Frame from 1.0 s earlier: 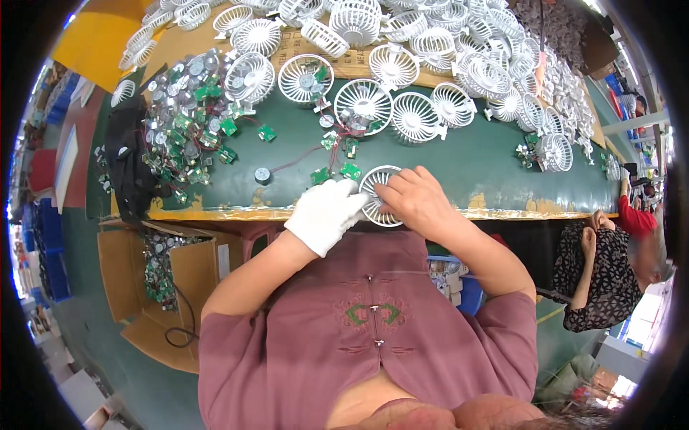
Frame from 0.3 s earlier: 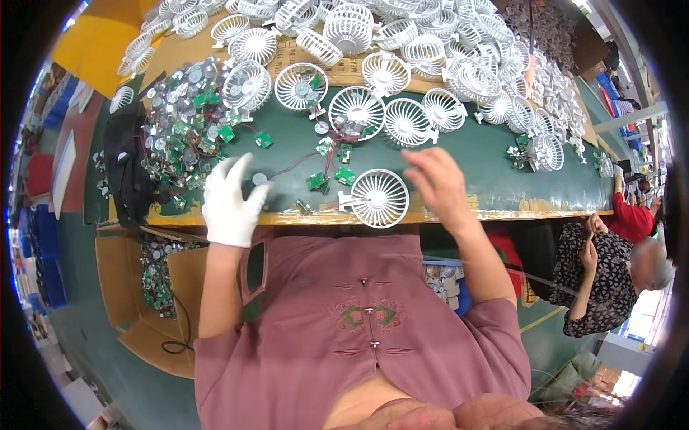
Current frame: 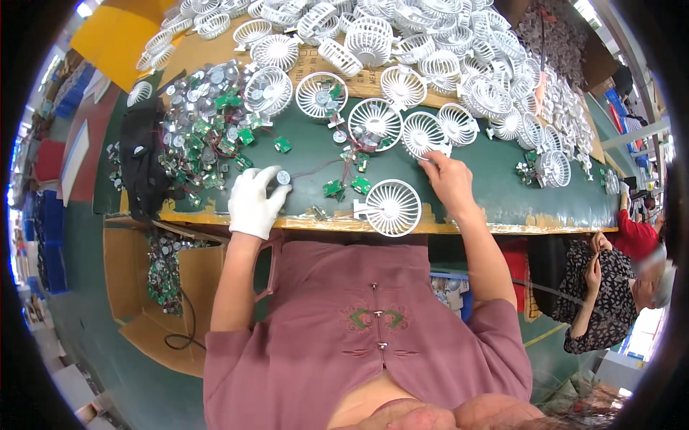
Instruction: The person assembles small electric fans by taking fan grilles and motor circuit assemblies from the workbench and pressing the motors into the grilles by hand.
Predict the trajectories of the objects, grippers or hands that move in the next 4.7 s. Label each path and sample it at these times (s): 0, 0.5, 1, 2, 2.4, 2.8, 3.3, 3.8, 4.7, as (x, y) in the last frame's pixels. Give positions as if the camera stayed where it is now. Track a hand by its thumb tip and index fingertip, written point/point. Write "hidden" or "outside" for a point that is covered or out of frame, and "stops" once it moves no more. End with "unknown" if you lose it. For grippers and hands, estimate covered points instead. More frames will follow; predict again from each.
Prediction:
white round fan grille: (424, 134) (440, 192) (391, 207) (389, 205) (390, 204) (390, 202) (389, 202) (389, 202) hidden
white round fan grille: (375, 125) (375, 125) (375, 125) (375, 125) (375, 125) (375, 125) (373, 125) (428, 106) (394, 201)
small motor with wired circuit board: (283, 177) (231, 157) (332, 214) hidden hidden hidden hidden hidden hidden
small motor with wired circuit board: (339, 137) (339, 137) (339, 137) (339, 137) (339, 137) (339, 137) (338, 136) (277, 167) (292, 166)
left hand: (286, 187)/(278, 171) (201, 148)/(206, 121) (341, 232)/(343, 194) (367, 227)/(377, 204) (373, 229)/(371, 209) (347, 190)/(343, 160) (323, 93)/(330, 98) (282, 103)/(287, 109) (301, 178)/(337, 215)
right hand: (422, 164)/(425, 154) (453, 191)/(455, 188) (409, 196)/(400, 192) (395, 218)/(393, 201) (392, 216)/(395, 203) (394, 211)/(391, 189) (392, 149)/(392, 129) (421, 128)/(433, 118) (398, 186)/(387, 171)

